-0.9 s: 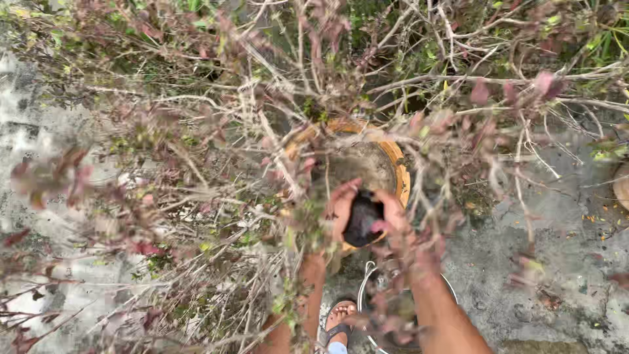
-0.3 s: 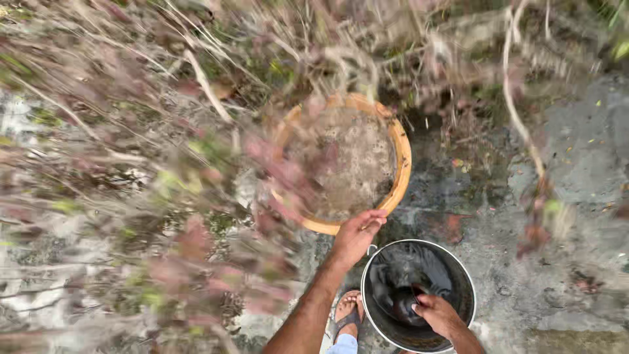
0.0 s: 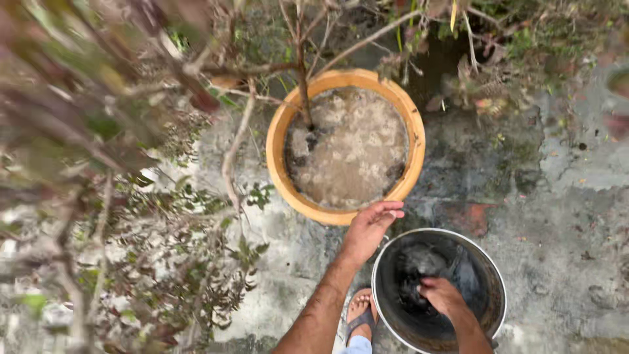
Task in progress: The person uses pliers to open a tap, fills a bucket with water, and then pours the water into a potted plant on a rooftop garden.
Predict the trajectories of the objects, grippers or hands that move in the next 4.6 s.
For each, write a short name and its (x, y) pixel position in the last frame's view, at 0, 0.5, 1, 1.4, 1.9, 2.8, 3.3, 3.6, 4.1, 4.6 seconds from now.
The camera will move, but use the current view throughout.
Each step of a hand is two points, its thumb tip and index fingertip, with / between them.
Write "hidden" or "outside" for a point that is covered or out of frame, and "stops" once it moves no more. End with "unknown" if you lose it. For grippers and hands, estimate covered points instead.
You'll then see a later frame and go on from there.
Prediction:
small dark round water pot: (417, 293) (438, 281) hidden hidden outside (449, 300) (414, 289) (427, 282) (345, 187) outside
left hand: (391, 215)/(399, 208) (377, 200)/(387, 189) outside outside outside (393, 227)/(410, 230) (395, 242)/(405, 236) (387, 234)/(396, 228) (331, 122)/(376, 104) (257, 19)/outside
right hand: (416, 289)/(417, 286) (446, 301)/(436, 283) outside outside outside (467, 303)/(462, 282) (418, 275)/(420, 276) (427, 295)/(423, 286) (422, 212)/(410, 189) outside

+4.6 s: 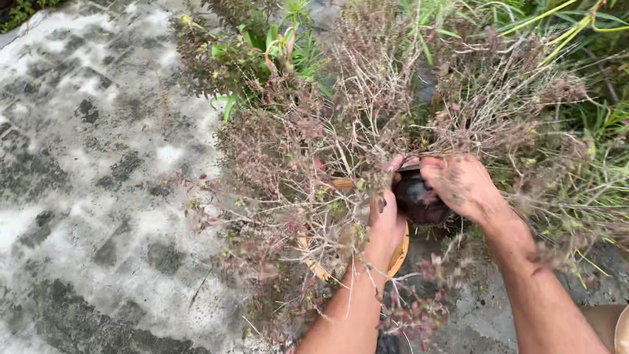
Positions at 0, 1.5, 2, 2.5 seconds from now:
small dark round water pot: (423, 197) outside outside outside
metal bucket with handle: (389, 341) (389, 341) (389, 341) outside
left hand: (391, 183)/(401, 166) (357, 329)/(359, 322) (353, 327)/(355, 321) (346, 335)/(347, 325)
right hand: (427, 175)/(432, 178) outside outside outside

